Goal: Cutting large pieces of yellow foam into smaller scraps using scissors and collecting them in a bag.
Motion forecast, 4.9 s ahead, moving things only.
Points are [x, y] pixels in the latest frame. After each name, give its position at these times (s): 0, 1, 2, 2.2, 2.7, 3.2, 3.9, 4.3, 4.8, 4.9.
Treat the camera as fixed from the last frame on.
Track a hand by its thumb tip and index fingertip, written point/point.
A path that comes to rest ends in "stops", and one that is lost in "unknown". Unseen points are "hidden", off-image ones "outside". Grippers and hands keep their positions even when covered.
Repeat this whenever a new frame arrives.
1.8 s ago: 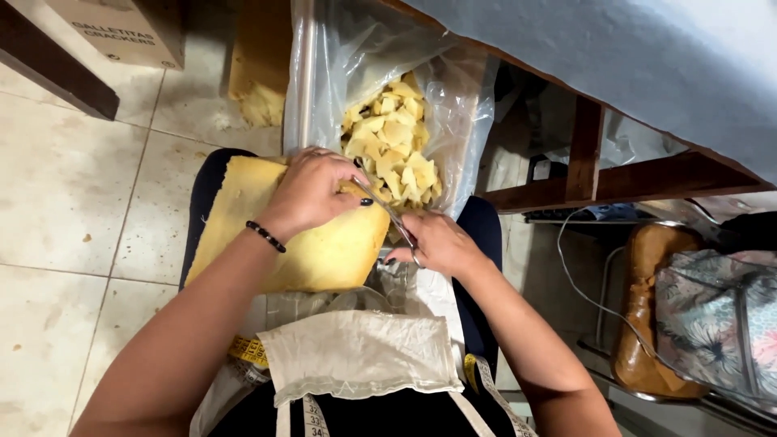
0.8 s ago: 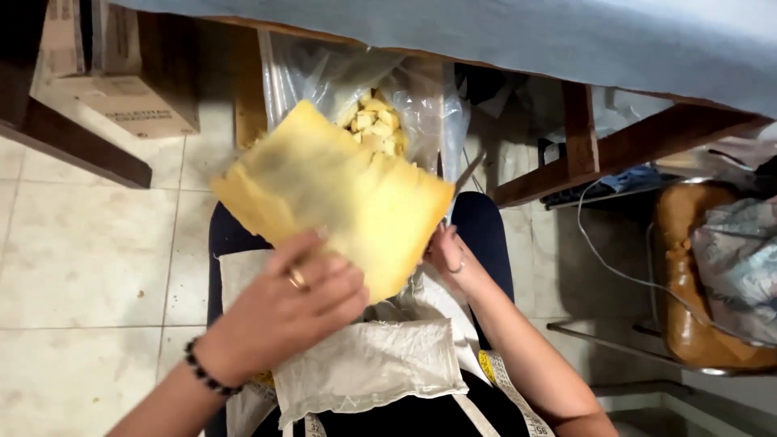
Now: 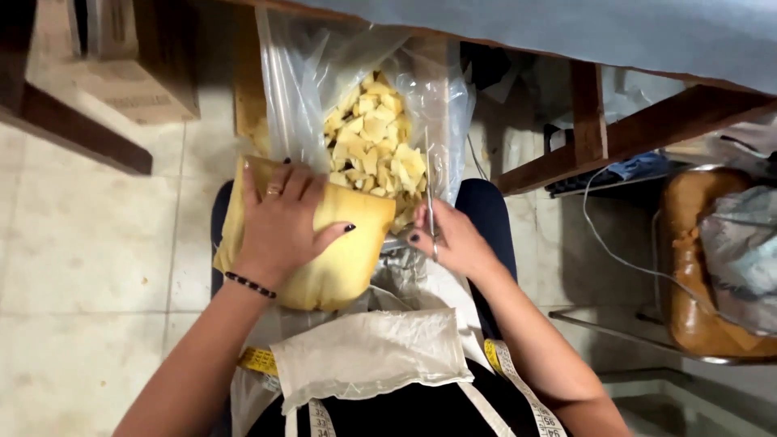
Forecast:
metal scissors: [431, 216] [401, 221] [392, 222] [395, 222] [425, 228] [392, 217] [417, 204] [427, 231] [414, 238] [410, 237]
left hand: [347, 227]/[322, 179] [341, 218]/[309, 180] [331, 217]/[298, 183] [333, 219]/[300, 184] [335, 217]/[301, 181] [336, 219]/[301, 181] [333, 216]/[304, 181] [364, 223]/[339, 179] [359, 221]/[366, 180] [362, 224]/[370, 184]
right hand: [406, 238]/[415, 219] [401, 259]/[422, 246] [389, 262]/[410, 250] [395, 262]/[416, 252] [408, 259]/[423, 231] [394, 254]/[418, 231] [415, 250]/[426, 241] [418, 264]/[422, 250] [406, 296]/[420, 246] [403, 292]/[418, 242]

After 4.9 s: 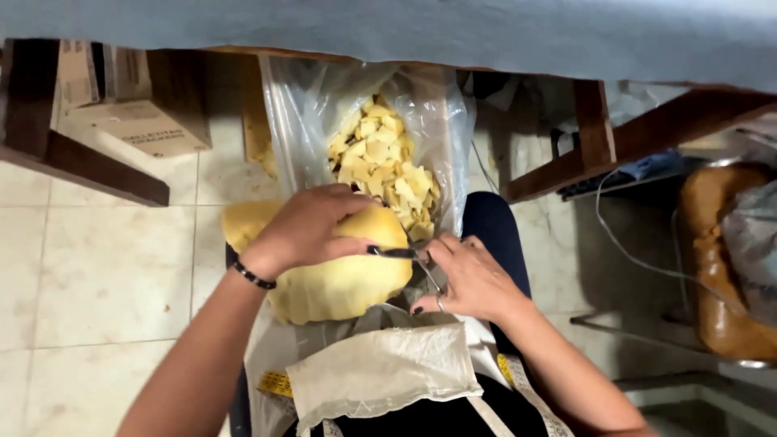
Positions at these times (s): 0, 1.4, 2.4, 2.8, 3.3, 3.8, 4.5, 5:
large yellow foam piece: [322, 257] [334, 249] [338, 258] [334, 253] [335, 255] [331, 256] [341, 262] [342, 262]
metal scissors: [416, 255] [414, 229] [397, 235] [405, 227] [404, 222] [402, 227] [446, 248] [408, 241]
left hand: [366, 247]/[372, 206] [366, 222]/[363, 195] [377, 225]/[367, 216] [369, 219]/[360, 194] [355, 216]/[362, 196] [360, 215]/[361, 199] [376, 251]/[371, 218] [373, 256]/[349, 204]
right hand: [412, 311]/[424, 259] [412, 273]/[425, 252] [395, 282]/[416, 251] [412, 270]/[425, 252] [404, 276]/[426, 224] [405, 267]/[429, 251] [435, 288]/[445, 257] [423, 303]/[429, 249]

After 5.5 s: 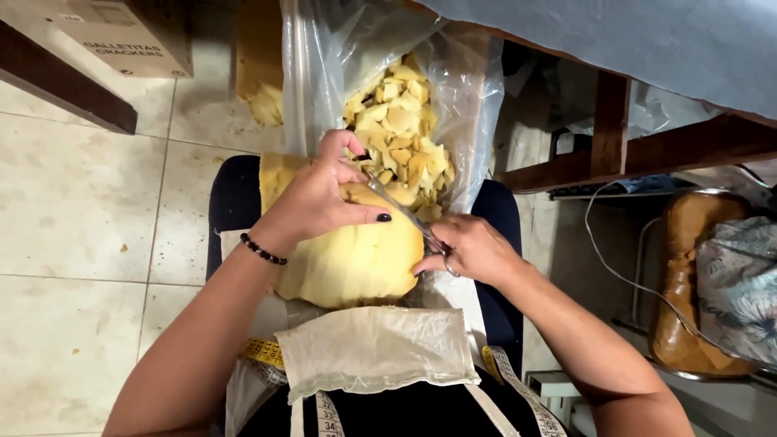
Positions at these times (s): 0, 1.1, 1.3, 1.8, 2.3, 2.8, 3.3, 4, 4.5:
large yellow foam piece: [344, 233] [406, 123] [400, 109] [400, 111] [400, 111] [400, 111] [400, 111] [418, 129] [493, 163]
metal scissors: [413, 218] [481, 207] [511, 204] [506, 215] [504, 217] [506, 217] [498, 217] [493, 216] [463, 249]
left hand: [391, 222]/[362, 153] [424, 202]/[419, 195] [421, 164]/[423, 165] [411, 273]/[410, 273] [408, 268]/[410, 266] [400, 267]/[402, 270] [348, 193]/[354, 190] [346, 132]/[325, 121] [467, 224]/[459, 211]
right hand: [418, 272]/[441, 250] [468, 231]/[442, 231] [475, 232]/[466, 226] [460, 249]/[464, 248] [458, 246]/[463, 248] [458, 246]/[463, 248] [455, 244]/[462, 247] [451, 247]/[458, 248] [435, 239]/[481, 212]

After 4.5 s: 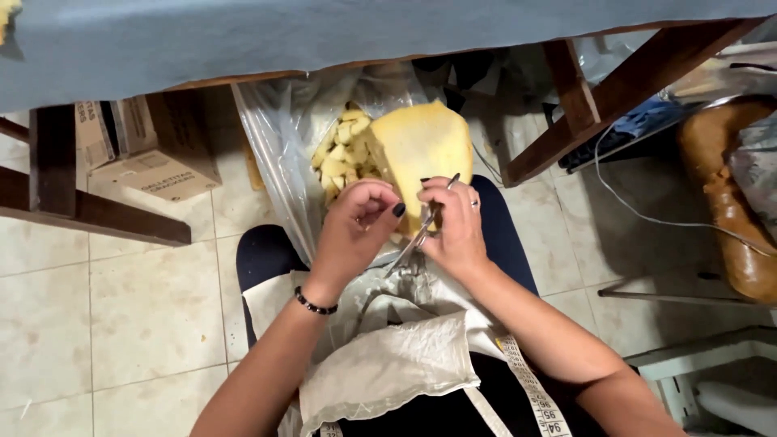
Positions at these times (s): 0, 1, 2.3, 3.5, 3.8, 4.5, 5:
large yellow foam piece: [422, 155] [316, 245] [313, 257] [314, 260] [313, 263] stops
metal scissors: [420, 233] [447, 218] [396, 242] [386, 231] [387, 233] [394, 226] [399, 250]
left hand: [401, 209]/[393, 201] [305, 216]/[279, 189] [309, 206]/[290, 207] [299, 209]/[276, 205] [299, 210]/[275, 201] [288, 215]/[265, 204] [286, 217]/[266, 202]
right hand: [395, 233]/[423, 197] [428, 248]/[423, 229] [393, 275]/[409, 273] [386, 264]/[409, 248] [390, 267]/[409, 254] [396, 266]/[413, 258] [398, 281]/[400, 263]

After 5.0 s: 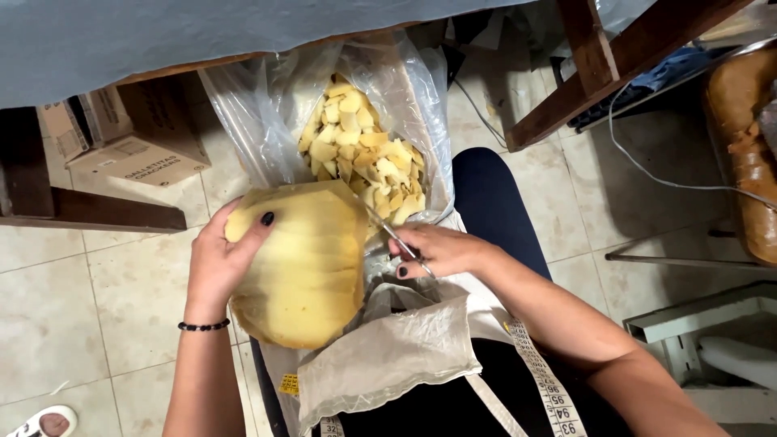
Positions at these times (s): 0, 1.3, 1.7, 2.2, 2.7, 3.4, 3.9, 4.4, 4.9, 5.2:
large yellow foam piece: [297, 263] [297, 264] [300, 266] [301, 264] [278, 276] [280, 274] [280, 274] [280, 274] [294, 281] [305, 270]
metal scissors: [396, 239] [379, 228] [374, 223] [377, 222] [403, 203] [404, 203] [379, 209] [384, 213] [401, 222] [385, 245]
left hand: [268, 216]/[246, 197] [358, 227]/[317, 190] [362, 235]/[331, 200] [357, 235]/[327, 195] [350, 231]/[339, 202] [333, 177]/[340, 163] [357, 195]/[347, 180] [329, 160]/[323, 122] [339, 239]/[300, 202] [341, 222]/[329, 185]
right hand: [396, 274]/[398, 252] [382, 262]/[400, 253] [380, 264]/[395, 246] [382, 257]/[402, 249] [410, 238]/[412, 246] [404, 239]/[403, 246] [379, 252]/[391, 245] [391, 248]/[391, 252] [393, 264]/[398, 248] [389, 299]/[399, 263]

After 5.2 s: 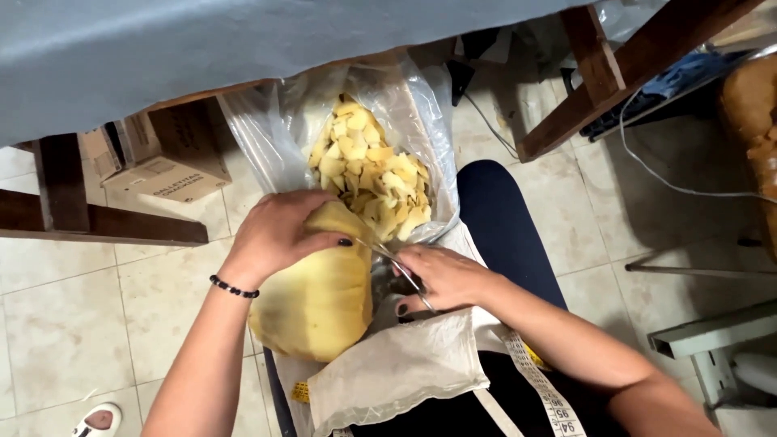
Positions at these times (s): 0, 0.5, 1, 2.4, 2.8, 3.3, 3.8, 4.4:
metal scissors: [391, 257] [373, 240] [376, 237] [383, 241] [375, 237] [387, 226] [384, 227] [404, 204]
left hand: [346, 235]/[336, 201] [338, 225]/[329, 194] [337, 218]/[328, 192] [332, 218]/[328, 197] [322, 220]/[327, 200] [312, 229]/[315, 211] [331, 224]/[330, 206] [321, 225]/[315, 198]
right hand: [395, 310]/[405, 274] [371, 283]/[390, 259] [378, 272]/[397, 261] [389, 294]/[402, 242] [384, 274]/[403, 249] [394, 276]/[404, 237] [395, 264]/[412, 239] [409, 243]/[417, 235]

